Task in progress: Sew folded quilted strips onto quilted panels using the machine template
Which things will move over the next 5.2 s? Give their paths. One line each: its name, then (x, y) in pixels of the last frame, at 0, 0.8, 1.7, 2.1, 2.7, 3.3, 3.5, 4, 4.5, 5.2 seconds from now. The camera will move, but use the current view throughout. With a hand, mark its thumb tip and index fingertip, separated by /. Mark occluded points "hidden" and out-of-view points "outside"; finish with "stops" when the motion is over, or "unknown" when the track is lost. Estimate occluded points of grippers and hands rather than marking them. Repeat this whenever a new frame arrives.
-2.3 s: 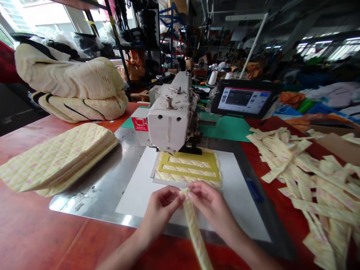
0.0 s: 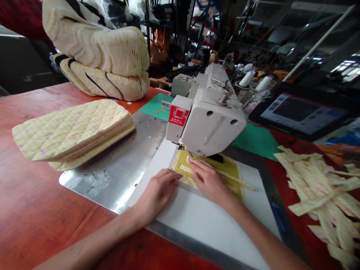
yellow quilted strip: (220, 173) (224, 174) (224, 169) (223, 174) (222, 173) (184, 158) (183, 158) (177, 157) stops
left hand: (174, 183)/(184, 181) (185, 170)/(192, 162) (185, 166)/(188, 165) (184, 172)/(188, 171) (188, 174)/(191, 172) (202, 180)/(215, 175) (199, 175)/(206, 170) (192, 169)/(188, 165) (193, 167)/(187, 169) (194, 172)/(191, 169)
right hand: (194, 171)/(185, 162) (201, 176)/(195, 165) (202, 170)/(195, 160) (202, 176)/(195, 164) (215, 179)/(205, 169) (208, 172)/(199, 170) (203, 171)/(201, 170) (194, 171)/(192, 167) (194, 168)/(193, 168) (196, 170)/(191, 171)

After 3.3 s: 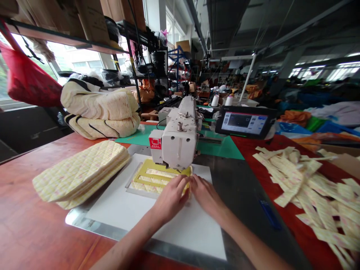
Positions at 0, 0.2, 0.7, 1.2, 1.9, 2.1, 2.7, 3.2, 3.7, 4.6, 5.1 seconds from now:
yellow quilted strip: (172, 175) (168, 174) (161, 174) (161, 173) (162, 174) (163, 173) (164, 174) (163, 171) (161, 168) stops
left hand: (187, 190)/(195, 183) (183, 186)/(187, 180) (173, 180)/(172, 179) (173, 179)/(171, 182) (176, 183)/(174, 182) (177, 182)/(175, 182) (181, 182)/(181, 183) (184, 190)/(187, 188) (182, 182)/(184, 181) (176, 185)/(184, 180) (174, 184)/(182, 180)
right hand: (195, 184)/(188, 184) (187, 182)/(185, 181) (175, 181)/(176, 180) (176, 180)/(176, 181) (178, 181)/(176, 184) (179, 180)/(179, 185) (183, 180)/(182, 184) (202, 173)/(202, 171) (200, 174)/(200, 173) (187, 182)/(182, 177) (188, 182)/(181, 179)

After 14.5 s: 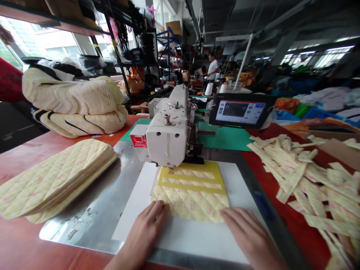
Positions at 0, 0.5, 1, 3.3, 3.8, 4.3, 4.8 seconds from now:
yellow quilted strip: hidden hidden hidden hidden (322, 224) (206, 224) (194, 234)
yellow quilted panel: (190, 194) (191, 184) stops
left hand: (165, 216)/(170, 210) (167, 206)/(173, 197) (164, 212)/(167, 194) unknown
right hand: (235, 223)/(219, 214) (235, 212)/(219, 198) (225, 217)/(218, 204) (233, 215)/(225, 212) (307, 167)/(314, 166) (209, 210)/(208, 209) (189, 228)/(189, 231)

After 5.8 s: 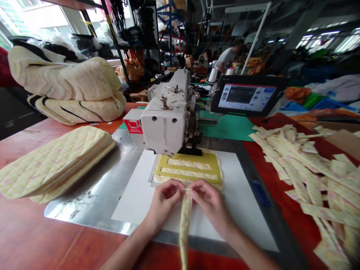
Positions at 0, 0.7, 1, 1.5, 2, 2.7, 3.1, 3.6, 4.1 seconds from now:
yellow quilted strip: (184, 229) (190, 232) (198, 231) (198, 163) (197, 166) (199, 166) (201, 166) (202, 162) (199, 166)
left hand: (187, 189)/(185, 191) (187, 191)/(182, 190) (185, 195)/(182, 195) (160, 200)/(162, 186) (157, 181)/(161, 174) (168, 172)/(172, 165) (167, 172)/(172, 166) (169, 170)/(172, 167) (163, 176)/(168, 171)
right hand: (189, 190)/(190, 191) (188, 189)/(188, 190) (194, 189)/(193, 187) (172, 165)/(170, 168) (176, 168)/(165, 163) (180, 167)/(171, 166) (182, 170)/(175, 167) (186, 167)/(177, 162) (182, 172)/(174, 165)

